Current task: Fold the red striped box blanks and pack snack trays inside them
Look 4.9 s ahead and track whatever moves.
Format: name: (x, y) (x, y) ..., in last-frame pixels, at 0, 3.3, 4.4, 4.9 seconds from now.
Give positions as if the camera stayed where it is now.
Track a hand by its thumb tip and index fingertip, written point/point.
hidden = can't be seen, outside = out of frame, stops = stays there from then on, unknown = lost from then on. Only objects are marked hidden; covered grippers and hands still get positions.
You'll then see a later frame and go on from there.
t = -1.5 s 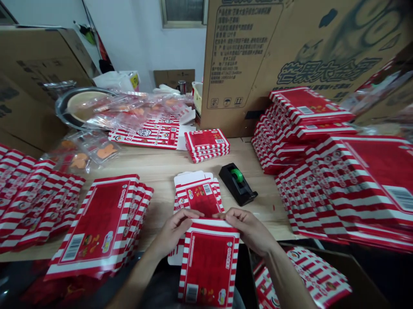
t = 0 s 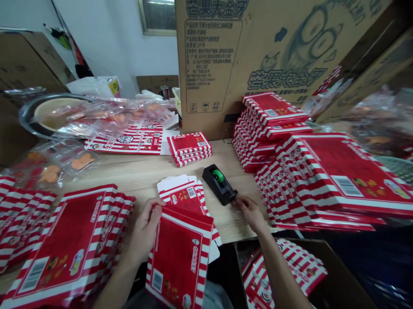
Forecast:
red striped box: (181, 257) (217, 114) (219, 118) (219, 118)
stack of red striped boxes: (74, 247) (211, 132) (213, 134) (213, 134)
red striped box: (187, 201) (187, 201) (191, 238) (178, 229)
left hand: (162, 205)/(164, 208) (185, 131)/(197, 137) (192, 197)/(184, 203) (194, 202)/(183, 203)
right hand: (236, 197)/(237, 202) (224, 121)/(212, 128) (201, 222)/(207, 209) unknown

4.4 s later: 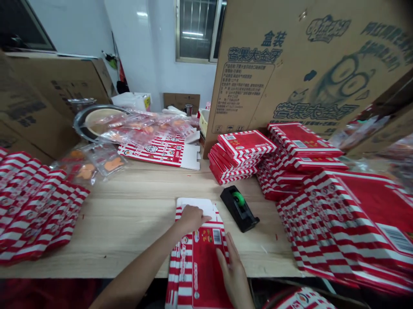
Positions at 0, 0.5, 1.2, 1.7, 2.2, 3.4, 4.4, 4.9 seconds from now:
red striped box: (205, 262) (197, 250) (194, 258) (193, 263) (198, 269) (197, 280) (198, 295) (181, 259)
left hand: (211, 217)/(201, 221) (219, 223)/(205, 223) (189, 208)/(190, 204) (189, 241)/(175, 217) (179, 239)/(176, 216) (175, 240)/(185, 230) (173, 256)/(185, 244) (141, 246)/(141, 237)

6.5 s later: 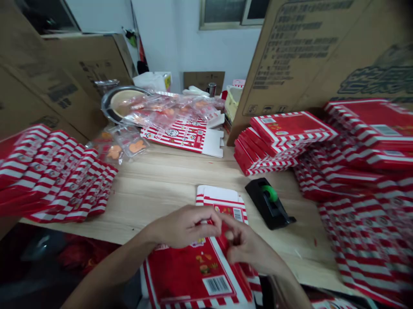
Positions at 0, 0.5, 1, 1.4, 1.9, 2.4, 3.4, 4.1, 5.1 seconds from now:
red striped box: (194, 270) (148, 222) (152, 222) (152, 222) (156, 235) (154, 238) (169, 253) (167, 255) (145, 221)
clear wrapped snack tray: (134, 142) (134, 142) (132, 140) (187, 187) (228, 154) (211, 183) (188, 178) (168, 258) (139, 223)
red striped box: (226, 210) (226, 210) (226, 210) (226, 210) (226, 210) (226, 210) (226, 210) (226, 210) (231, 255)
left hand: (216, 226)/(215, 232) (124, 155)/(133, 155) (138, 149)/(135, 146) (158, 211)/(161, 209) (165, 188)/(167, 184) (153, 189)/(156, 185) (162, 201)/(162, 209) (159, 197)/(157, 204) (236, 203)/(226, 213)
right hand: (214, 250)/(205, 209) (154, 265)/(143, 256) (169, 248)/(164, 232) (190, 172)/(184, 175) (215, 166)/(217, 158) (203, 163)/(208, 166) (196, 181)/(194, 172) (186, 214)/(187, 221) (242, 247)/(248, 229)

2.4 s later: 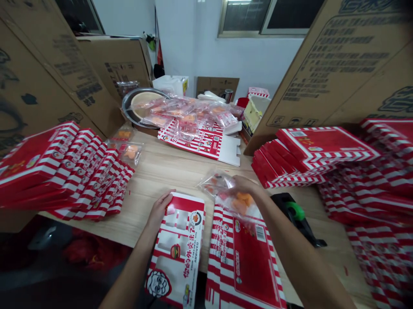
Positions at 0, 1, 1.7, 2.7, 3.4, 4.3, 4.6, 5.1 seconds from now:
red striped box: (177, 250) (199, 271) (196, 272) (165, 227) stops
clear wrapped snack tray: (231, 194) (214, 188) (190, 274) (161, 229) stops
red striped box: (250, 257) (250, 257) (250, 257) (255, 278) (275, 301) (266, 282) (278, 308) outside
left hand: (174, 195)/(175, 191) (185, 210)/(184, 218) (182, 205)/(178, 212) (261, 220)/(248, 229) (285, 230)/(276, 234) (237, 226)/(239, 231) (244, 236)/(251, 240) (244, 246)/(242, 236)
right hand: (225, 172)/(230, 176) (227, 193)/(222, 182) (215, 228)/(213, 235) (270, 271)/(274, 250) (282, 286)/(260, 256) (302, 246)/(288, 225) (295, 253)/(300, 260) (277, 253)/(274, 253)

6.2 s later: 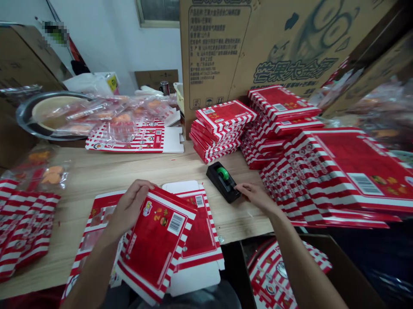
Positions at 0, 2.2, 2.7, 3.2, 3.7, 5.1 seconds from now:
red striped box: (157, 243) hidden (181, 223) (188, 243) (188, 255) (106, 231)
clear wrapped snack tray: (49, 175) (53, 144) (225, 151) (224, 165) (209, 175) (104, 236)
left hand: (148, 187)/(153, 191) (15, 143)/(17, 143) (176, 174)/(177, 167) (180, 187)/(181, 190) (180, 200)/(179, 207) (99, 183)/(99, 181)

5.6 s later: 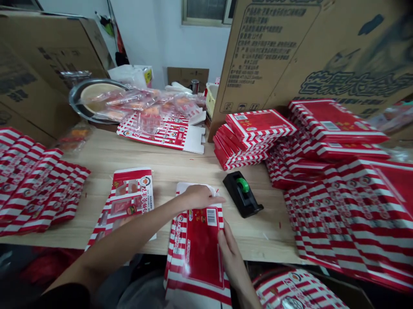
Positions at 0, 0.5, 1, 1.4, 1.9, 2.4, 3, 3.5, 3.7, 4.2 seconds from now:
red striped box: (129, 209) (129, 209) (103, 216) (81, 215) stops
clear wrapped snack tray: (126, 212) (126, 212) (99, 223) (76, 221) stops
red striped box: (201, 245) (205, 248) (207, 238) (199, 249) (196, 250) (198, 257) (201, 263) (198, 265) (199, 266) (172, 240)
left hand: (225, 199)/(208, 206) (199, 192)/(202, 188) (113, 195)/(117, 191) (187, 209)/(188, 195) (183, 210)/(189, 199) (187, 208)/(189, 214) (192, 219)/(191, 205) (184, 217)/(191, 219) (184, 218)/(191, 219) (173, 178)/(173, 182)
right hand: (220, 230)/(218, 216) (215, 232)/(212, 221) (218, 227)/(222, 212) (209, 233)/(227, 203) (222, 219)/(221, 205) (224, 219)/(219, 217) (211, 214)/(214, 217) (227, 234)/(225, 231) (228, 246)/(224, 237) (261, 209)/(256, 213)

